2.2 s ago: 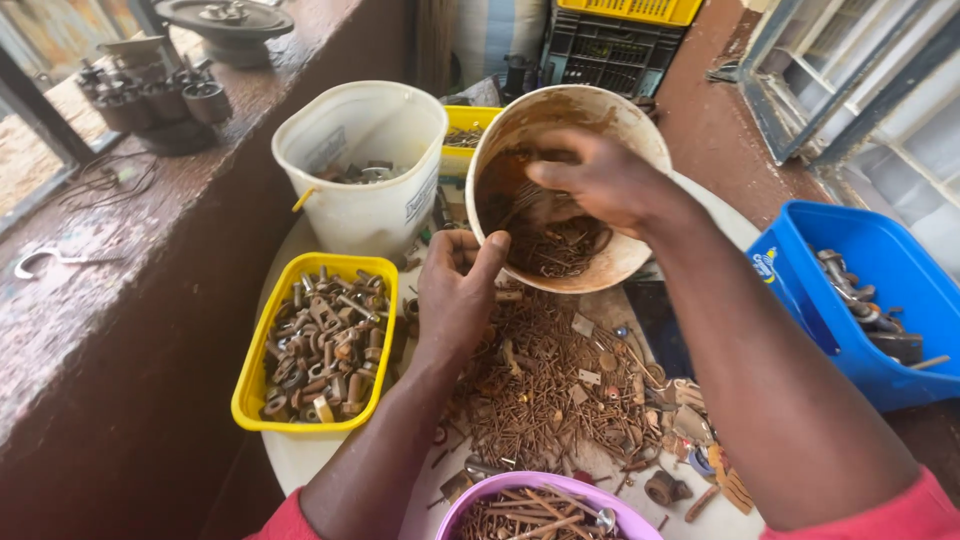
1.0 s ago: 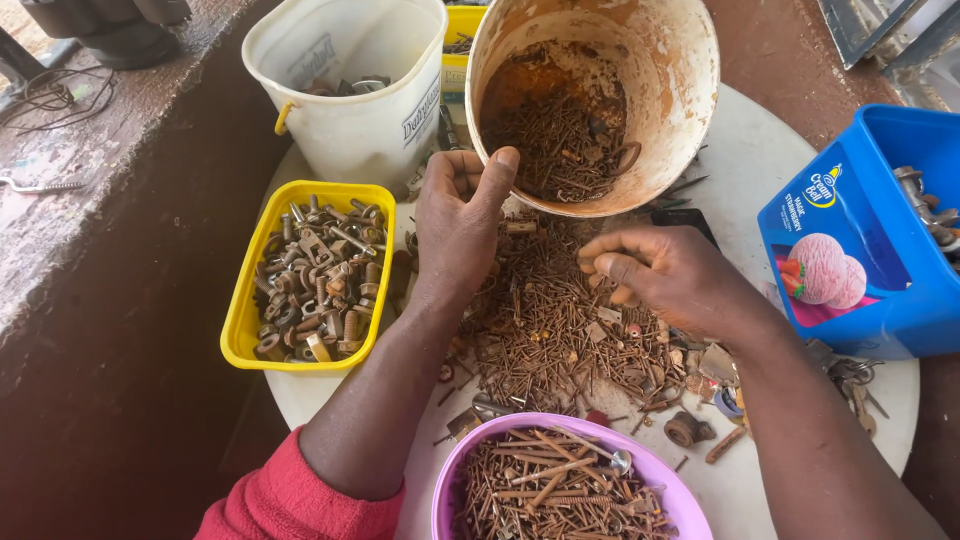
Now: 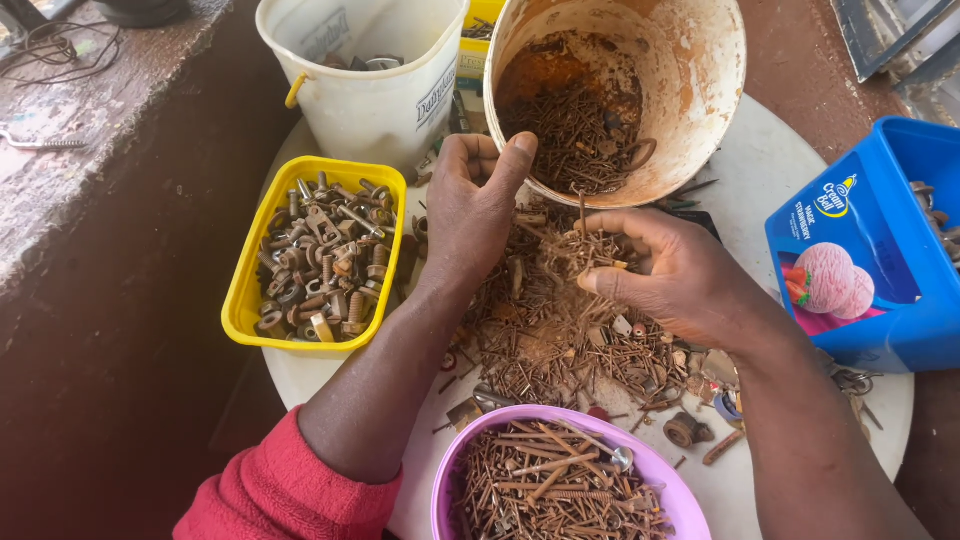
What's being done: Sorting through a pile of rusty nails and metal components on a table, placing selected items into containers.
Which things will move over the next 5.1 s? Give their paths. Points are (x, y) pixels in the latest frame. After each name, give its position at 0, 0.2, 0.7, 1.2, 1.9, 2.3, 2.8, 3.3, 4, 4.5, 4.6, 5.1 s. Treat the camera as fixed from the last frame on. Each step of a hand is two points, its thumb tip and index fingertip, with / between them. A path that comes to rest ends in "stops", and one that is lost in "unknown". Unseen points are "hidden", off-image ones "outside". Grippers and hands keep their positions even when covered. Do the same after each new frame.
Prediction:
handful of rusty nails: (597, 251) (593, 252) (594, 278) hidden hidden hidden hidden hidden hidden hidden hidden hidden
handful of rusty nails: hidden hidden hidden hidden hidden (561, 307) (599, 281) (615, 253) hidden hidden hidden hidden
right hand: (588, 276)/(577, 222) (591, 271)/(574, 223) (629, 272)/(569, 254) (555, 351)/(527, 275) (573, 297)/(556, 267) (564, 332)/(529, 284) (598, 291)/(565, 263) (622, 276)/(581, 245) (678, 117)/(642, 97) (466, 282)/(492, 192) (479, 278)/(483, 223) (533, 257)/(517, 251)

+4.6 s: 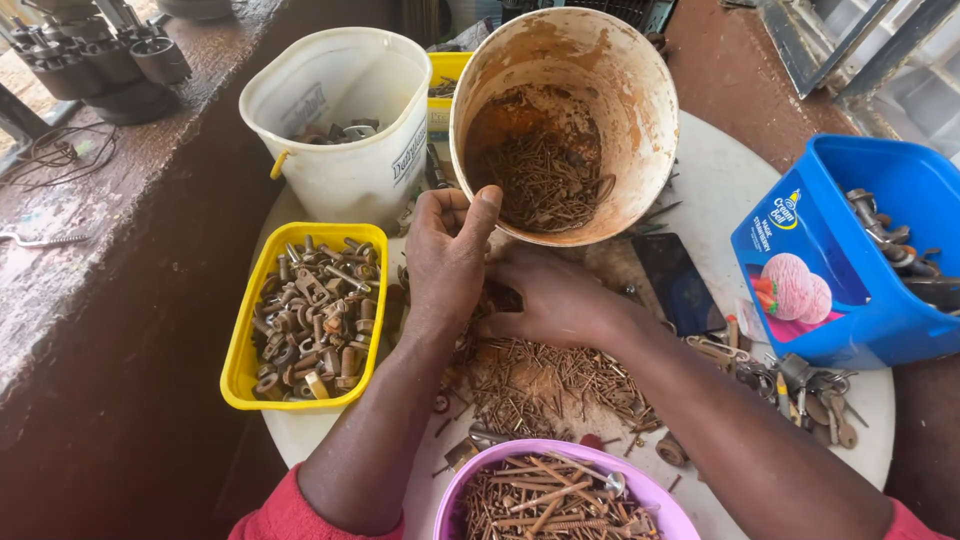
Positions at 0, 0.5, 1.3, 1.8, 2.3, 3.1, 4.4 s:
right hand: (462, 327)/(463, 272) (511, 301)/(497, 295) (544, 296)/(529, 291) (558, 283)/(535, 298) (596, 294)/(586, 298) (601, 404)/(588, 344) (638, 326)/(632, 319)

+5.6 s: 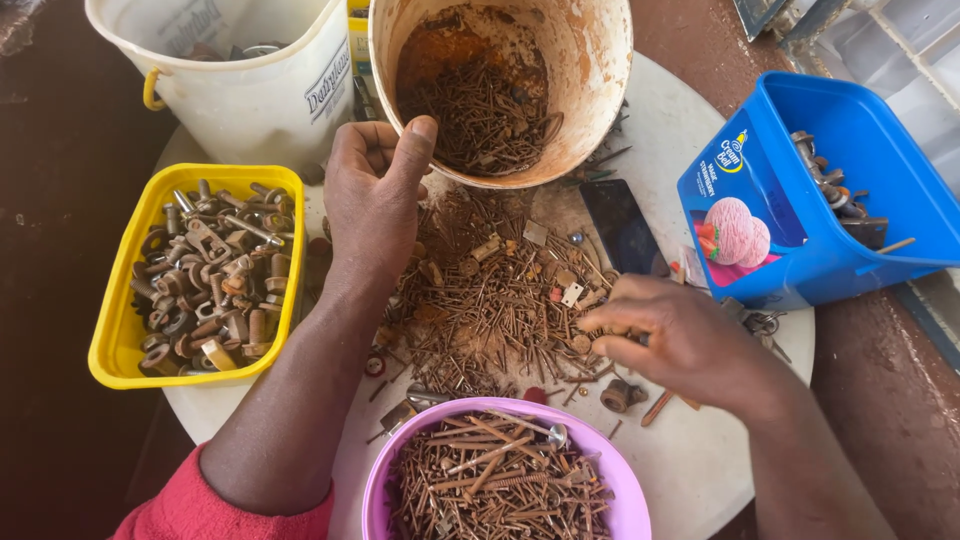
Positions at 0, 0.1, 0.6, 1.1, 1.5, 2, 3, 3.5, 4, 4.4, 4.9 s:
right hand: (596, 346)/(580, 327) (583, 347)/(570, 344) (652, 335)/(634, 330) (587, 312)/(576, 315) (694, 317)/(678, 303) (542, 305)/(526, 304) (494, 325)/(470, 260) (427, 335)/(468, 238) (431, 330)/(452, 248) (465, 311)/(452, 267) (474, 311)/(454, 274)

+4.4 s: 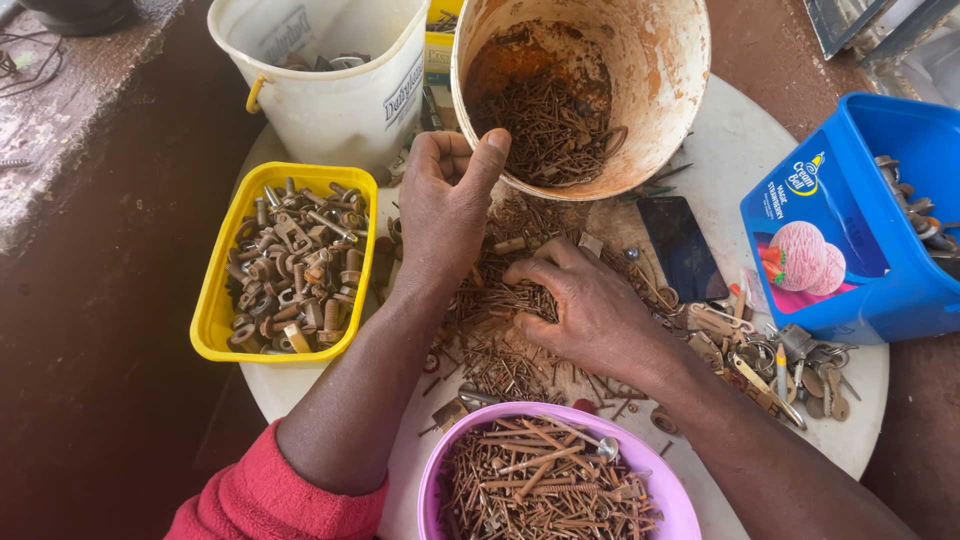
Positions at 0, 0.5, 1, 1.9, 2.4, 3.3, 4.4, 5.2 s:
rust-stained white bucket: (581, 77) (583, 71) (580, 66) (578, 60) (571, 67) stops
handful of rusty nails: (525, 301) (528, 303) (570, 275) (570, 272) hidden hidden hidden hidden
small rectangular metal block with hole: (510, 245) (510, 245) (510, 245) (510, 245) (510, 245) hidden (578, 262) (559, 255)
right hand: (516, 315)/(506, 272) (526, 316)/(509, 279) (569, 284)/(556, 256) (563, 290)/(547, 258) (566, 13)/outside (532, 259)/(514, 247) (580, 260)/(551, 257) (584, 264)/(557, 254)

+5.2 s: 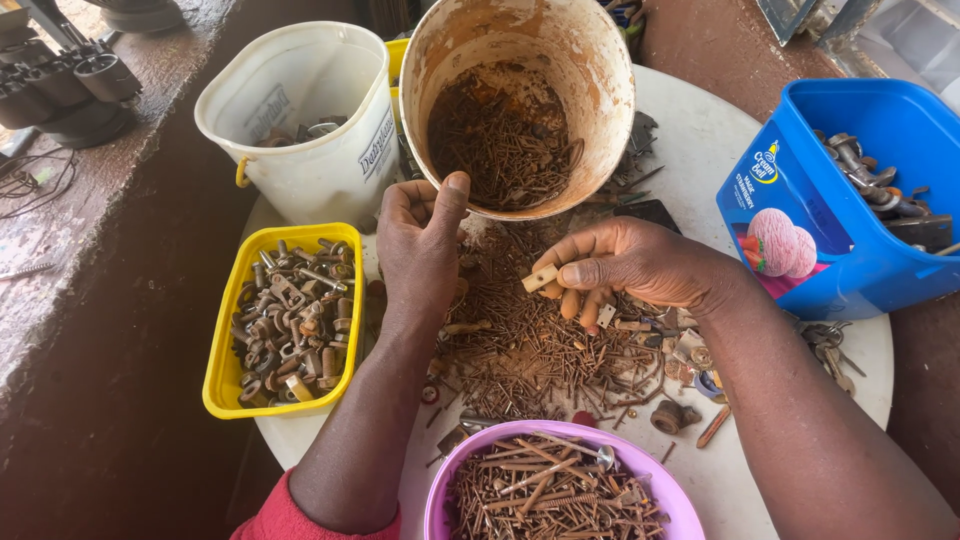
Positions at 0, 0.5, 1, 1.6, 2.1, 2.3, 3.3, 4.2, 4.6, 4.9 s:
small rectangular metal block with hole: (540, 278) (548, 300) (556, 320) stops
small silver metal piece: hidden hidden (583, 321) (618, 335) (680, 305) hidden hidden hidden hidden hidden
right hand: (563, 284)/(538, 278) (581, 296)/(564, 288) (596, 323)/(586, 319) (627, 341)/(620, 337) (683, 315)/(681, 313) (648, 294)/(637, 298) (650, 289)/(635, 279) (638, 251)/(614, 238) (618, 269)/(591, 244) (603, 278)/(586, 266)

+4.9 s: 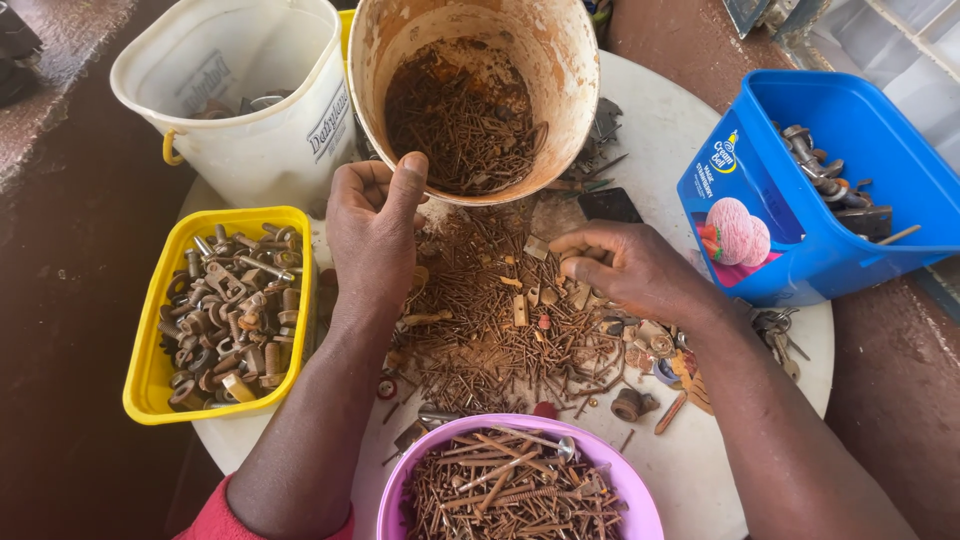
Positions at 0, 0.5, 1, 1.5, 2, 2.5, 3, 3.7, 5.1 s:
right hand: (567, 266)/(551, 254) (814, 128)/(813, 101) (591, 277)/(578, 274) (598, 290)/(582, 283) (592, 285)/(572, 281) (645, 296)/(644, 314) (612, 331)/(608, 338) (579, 312)/(576, 311) (579, 341)/(568, 325)

